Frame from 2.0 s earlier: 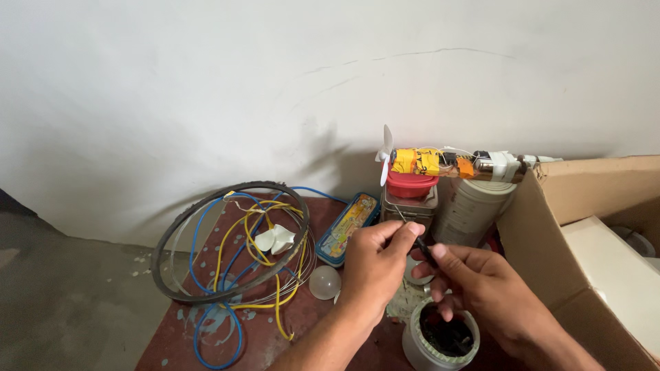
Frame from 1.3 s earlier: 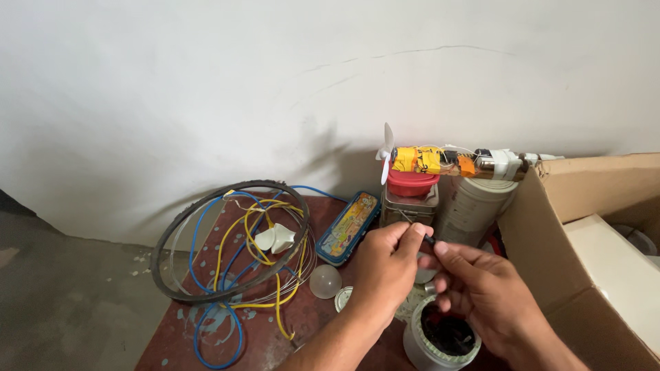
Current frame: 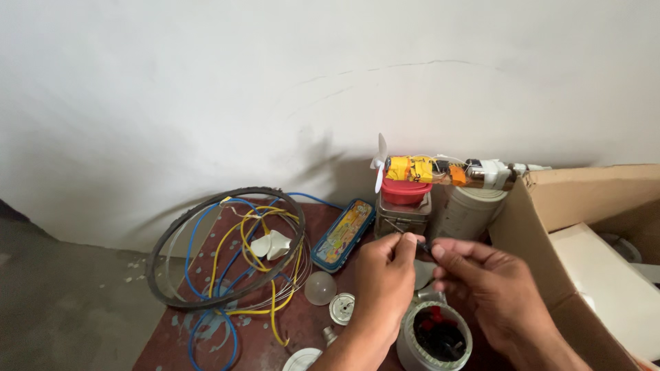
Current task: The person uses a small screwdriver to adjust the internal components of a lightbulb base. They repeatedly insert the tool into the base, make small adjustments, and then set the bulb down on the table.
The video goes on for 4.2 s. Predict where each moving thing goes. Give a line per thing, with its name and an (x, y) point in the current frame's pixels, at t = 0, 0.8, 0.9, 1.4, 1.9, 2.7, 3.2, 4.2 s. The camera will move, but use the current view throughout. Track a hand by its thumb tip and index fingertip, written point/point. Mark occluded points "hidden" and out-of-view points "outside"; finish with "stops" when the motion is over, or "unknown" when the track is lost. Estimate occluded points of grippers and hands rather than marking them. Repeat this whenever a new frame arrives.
right hand: (444, 249)/(432, 247) (432, 264)/(426, 251) (431, 248)/(415, 264) (431, 253)/(416, 256) (429, 253)/(416, 261) (428, 256)/(413, 255) (419, 272)/(421, 251) (416, 268)/(416, 264)

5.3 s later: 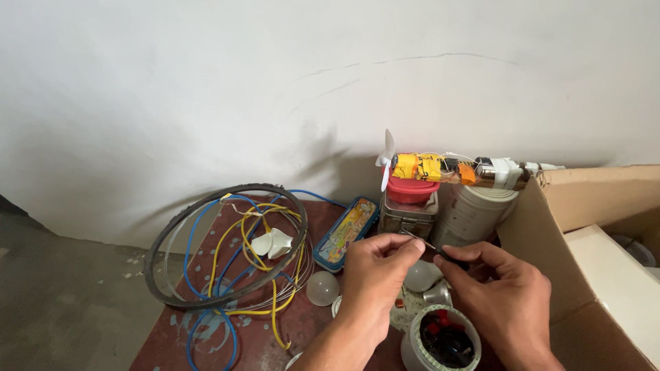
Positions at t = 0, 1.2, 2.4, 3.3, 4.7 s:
small black-handled screwdriver: (439, 251) (437, 259) (437, 258) (429, 256) (426, 258)
right hand: (444, 261)/(449, 255) (437, 270)/(439, 265) (439, 267)/(440, 257) (435, 264)/(432, 267) (433, 266)/(440, 256)

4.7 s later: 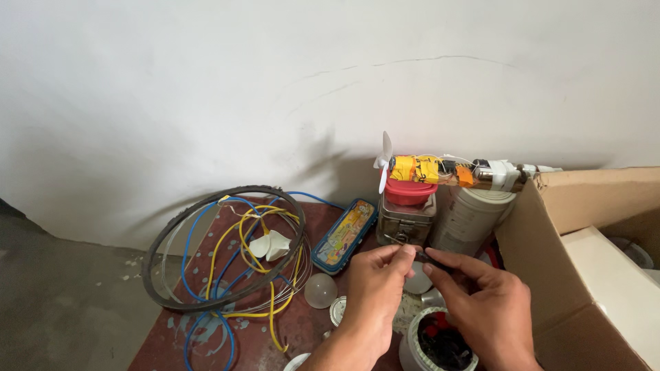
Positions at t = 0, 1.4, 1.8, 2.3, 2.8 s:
small black-handled screwdriver: (425, 259) (444, 252) (483, 232) (484, 234) (435, 304)
thin copper wire: hidden (426, 247) (441, 232) (430, 225) (400, 254)
left hand: (411, 249)/(420, 254) (425, 261)/(436, 267) (400, 247)/(411, 250) (362, 237)/(372, 232) (339, 219)/(347, 223)
right hand: (432, 267)/(439, 256) (458, 254)/(445, 260) (491, 248)/(479, 248) (488, 243)/(476, 246) (439, 270)/(429, 295)

